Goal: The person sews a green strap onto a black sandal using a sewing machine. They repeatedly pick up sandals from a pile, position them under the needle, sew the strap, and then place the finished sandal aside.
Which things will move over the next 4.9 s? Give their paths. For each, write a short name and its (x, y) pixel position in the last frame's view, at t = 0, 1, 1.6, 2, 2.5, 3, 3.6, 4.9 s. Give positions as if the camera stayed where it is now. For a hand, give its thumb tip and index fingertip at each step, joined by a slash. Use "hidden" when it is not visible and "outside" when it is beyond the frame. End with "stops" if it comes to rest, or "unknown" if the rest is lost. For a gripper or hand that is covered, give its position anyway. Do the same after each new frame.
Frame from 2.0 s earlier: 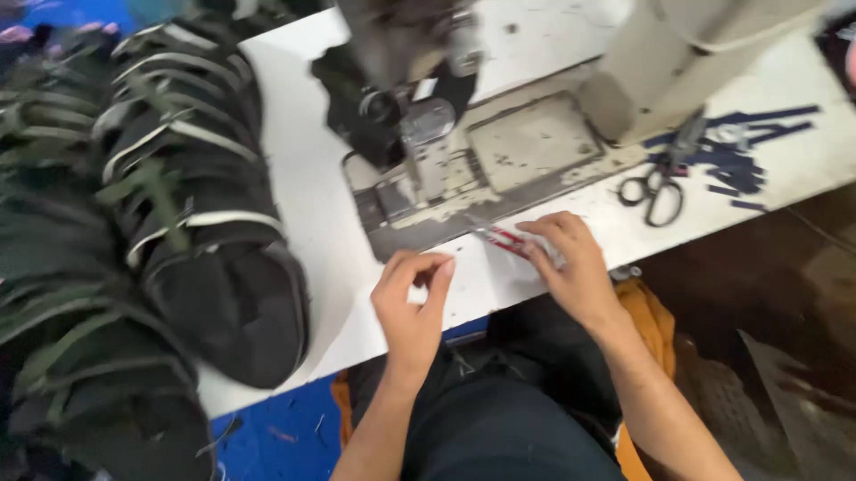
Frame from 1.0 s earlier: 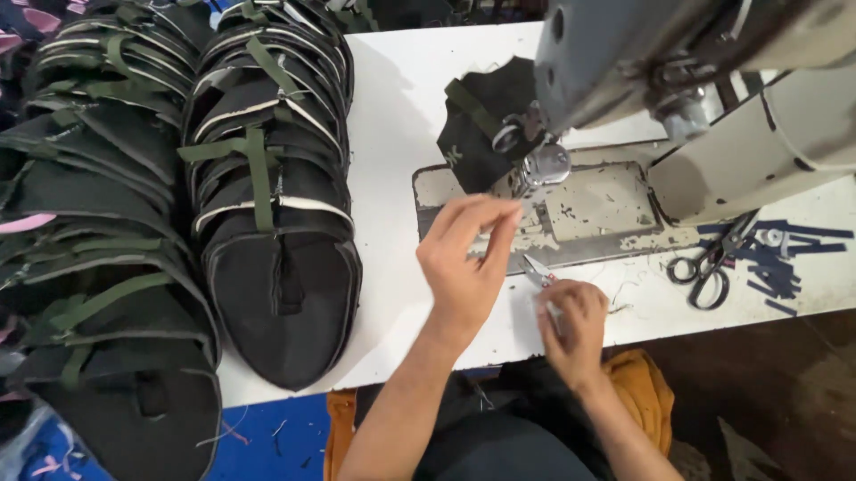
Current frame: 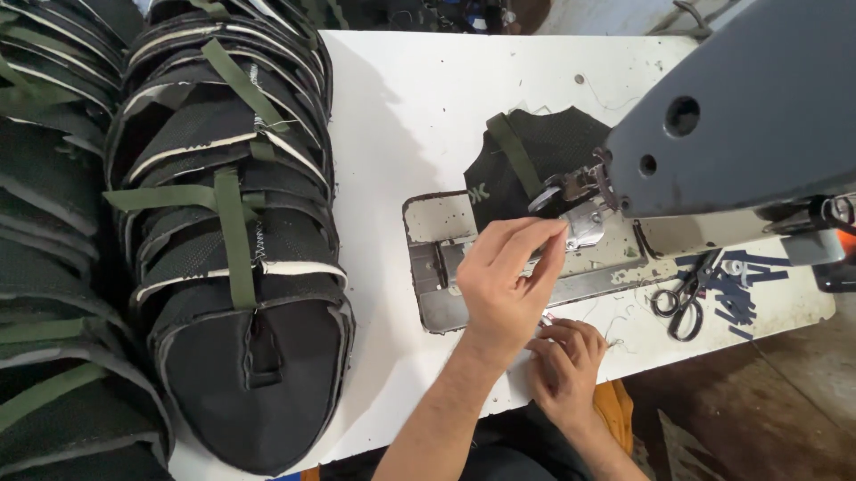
black sandal upper with green strap: (532, 160) (532, 160) (532, 160) (532, 160) (532, 160) (532, 160) (605, 194) (666, 242)
left hand: (560, 232)/(556, 223) (557, 236)/(553, 226) (563, 236)/(556, 226) (566, 234)/(568, 214) (572, 234)/(573, 218) (557, 232)/(511, 173) (566, 231)/(569, 143) (578, 293)/(598, 293)
right hand: (534, 359)/(530, 345) (532, 354)/(531, 342) (531, 357)/(530, 343) (616, 268)/(655, 234) (838, 255)/outside (620, 331)/(619, 334) (626, 373)/(626, 368) (702, 293)/(690, 276)

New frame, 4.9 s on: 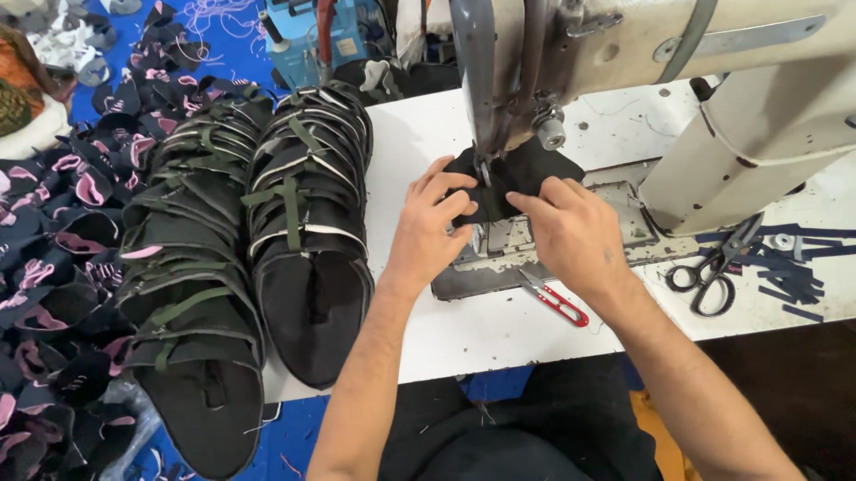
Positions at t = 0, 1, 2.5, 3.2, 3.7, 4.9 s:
black sandal upper with green strap: (511, 183) (508, 188) (474, 154) (463, 158) stops
black sandal upper with green strap: (313, 305) (313, 305) (313, 305) (313, 305) (321, 314) (444, 273)
left hand: (464, 226)/(461, 217) (466, 228)/(470, 215) (451, 187)/(451, 184) (329, 266)/(331, 257) (335, 263)/(345, 270) (467, 332)/(470, 301)
right hand: (534, 211)/(513, 197) (541, 231)/(510, 193) (768, 192)/(795, 141) (349, 279)/(332, 252) (347, 270)/(334, 243) (487, 327)/(492, 318)

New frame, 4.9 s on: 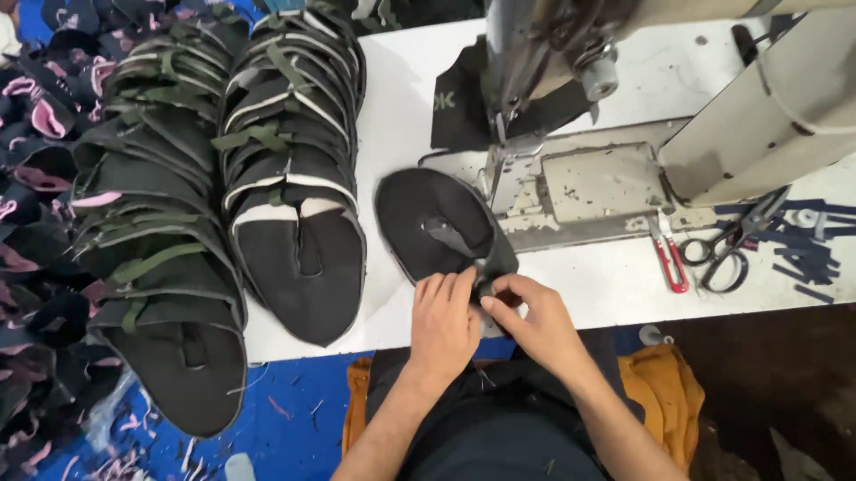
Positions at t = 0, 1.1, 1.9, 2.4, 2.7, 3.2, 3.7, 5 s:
red thread snips: (669, 257) (669, 257) (669, 257) (667, 240) (666, 233) (650, 151) hidden (621, 156)
black sandal upper with green strap: (484, 107) (484, 107) (484, 107) (484, 107) (484, 107) (474, 34) (466, 24) hidden
black sandal upper with green strap: (444, 238) (519, 251) (505, 177) (506, 176) (497, 179) (497, 179) (497, 179) (493, 167)
left hand: (469, 305)/(474, 273) (506, 264)/(488, 219) (498, 156)/(467, 114) (506, 151)/(475, 101) (464, 76)/(435, 36) (498, 70)/(471, 18) (483, 38)/(455, 0) (479, 187)/(490, 171)
right hand: (490, 299)/(495, 290) (538, 240)/(543, 212) (540, 121)/(551, 122) (658, 244)/(664, 227) (644, 251)/(664, 228) (663, 149)/(659, 151) (542, 76)/(523, 46) (516, 129)/(524, 105)

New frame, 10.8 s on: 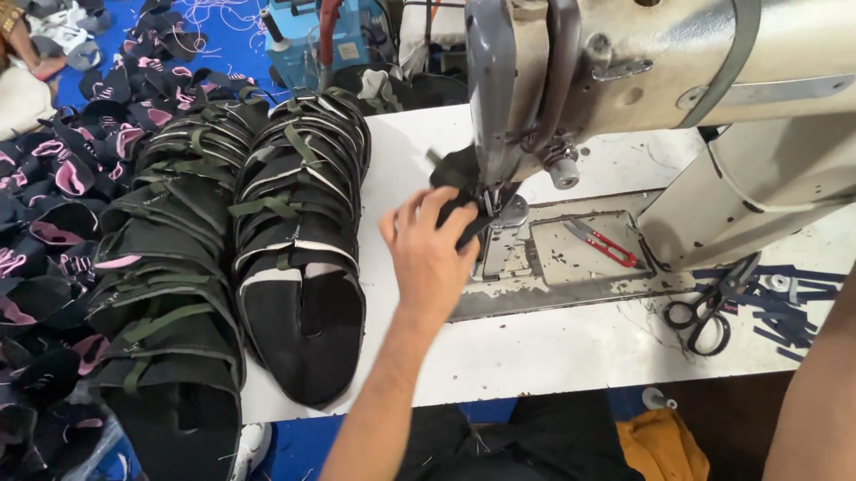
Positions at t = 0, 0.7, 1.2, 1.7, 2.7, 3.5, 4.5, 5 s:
black sandal upper with green strap: (461, 194) (462, 221) (454, 217) (463, 214) (457, 216) (461, 217) (459, 208) (455, 204)
left hand: (478, 239)/(477, 215) (496, 279)/(483, 247) (363, 215)/(389, 188) (464, 225)/(459, 222) (449, 226)/(409, 189) (453, 228)/(423, 191) (451, 212)/(425, 189) (446, 210)/(420, 188)

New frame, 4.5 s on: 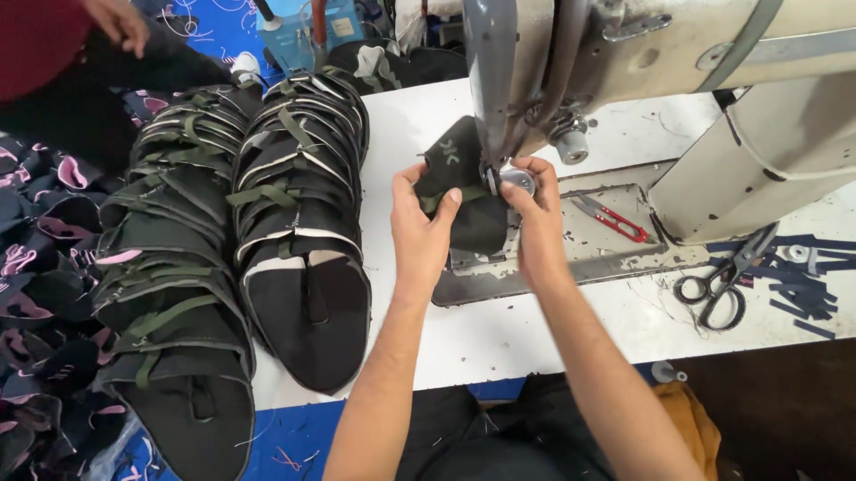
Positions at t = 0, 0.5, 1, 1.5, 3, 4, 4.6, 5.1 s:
black sandal upper with green strap: (463, 187) (459, 183) (456, 187) (458, 190) (494, 230) (501, 239) (493, 234) (491, 230)
left hand: (455, 192)/(427, 169) (450, 190)/(422, 168) (449, 192)/(420, 170) (451, 193)/(421, 171) (461, 221)/(450, 204) (471, 231)/(483, 221) (476, 246)/(486, 234) (471, 232)/(481, 222)
right hand: (506, 189)/(517, 164) (821, 211)/(852, 181) (815, 209)/(850, 164) (817, 209)/outside (514, 207)/(521, 185) (511, 207)/(514, 186) (505, 195)/(512, 178) (504, 191)/(509, 168)

